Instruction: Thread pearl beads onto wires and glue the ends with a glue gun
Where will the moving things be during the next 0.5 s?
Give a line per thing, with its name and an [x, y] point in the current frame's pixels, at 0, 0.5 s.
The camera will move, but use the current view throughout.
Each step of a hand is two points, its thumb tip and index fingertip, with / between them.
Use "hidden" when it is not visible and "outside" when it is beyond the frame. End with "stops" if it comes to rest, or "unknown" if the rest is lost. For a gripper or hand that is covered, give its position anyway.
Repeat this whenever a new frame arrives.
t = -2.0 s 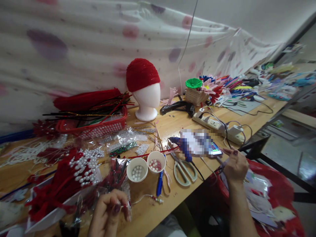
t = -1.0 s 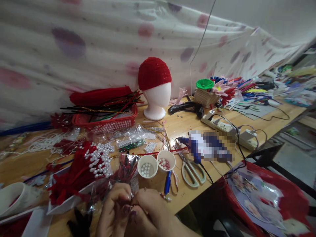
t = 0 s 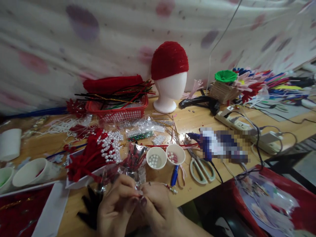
left hand: [137, 194]/[135, 200] [135, 193]/[141, 194]
right hand: [138, 202]/[146, 217] [143, 189]/[140, 201]

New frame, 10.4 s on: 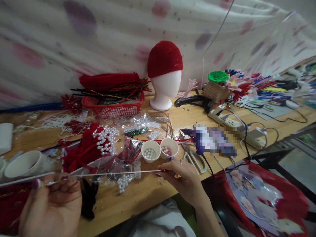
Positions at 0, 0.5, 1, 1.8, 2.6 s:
white beaded string: [115, 173] [114, 176] [140, 176] [128, 194] [142, 182]
right hand: [161, 172]/[158, 171] [161, 176]/[157, 178] [176, 170]/[173, 163] [136, 197]/[127, 205] [121, 220]/[110, 228]

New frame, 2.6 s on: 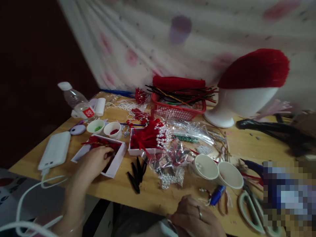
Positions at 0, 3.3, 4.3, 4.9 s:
white beaded string: [201, 197] [208, 195] [221, 210] [222, 212]
left hand: [110, 154]/[115, 155] [210, 185]/[201, 184] [207, 197]/[206, 203] [209, 199]/[209, 203]
right hand: [172, 218]/[166, 219] [209, 201]/[208, 209] [212, 206]/[213, 213] [210, 207]/[208, 209]

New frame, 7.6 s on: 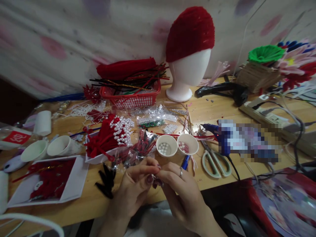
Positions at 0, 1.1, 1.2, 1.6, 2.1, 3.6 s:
left hand: [154, 177]/[155, 171] [149, 173]/[149, 174] [150, 173]/[149, 174] [151, 174]/[150, 176] [148, 172]/[145, 173] unknown
right hand: [162, 181]/[150, 182] [159, 176]/[150, 176] [159, 176]/[150, 176] [158, 179]/[148, 178] [156, 174]/[149, 173] [156, 176]/[147, 178]

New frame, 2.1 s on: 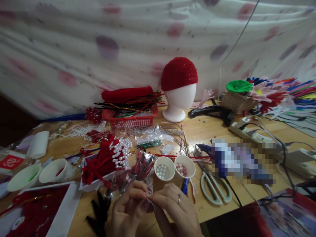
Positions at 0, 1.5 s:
right hand: [154, 201]/[147, 201] [154, 204]/[145, 207]

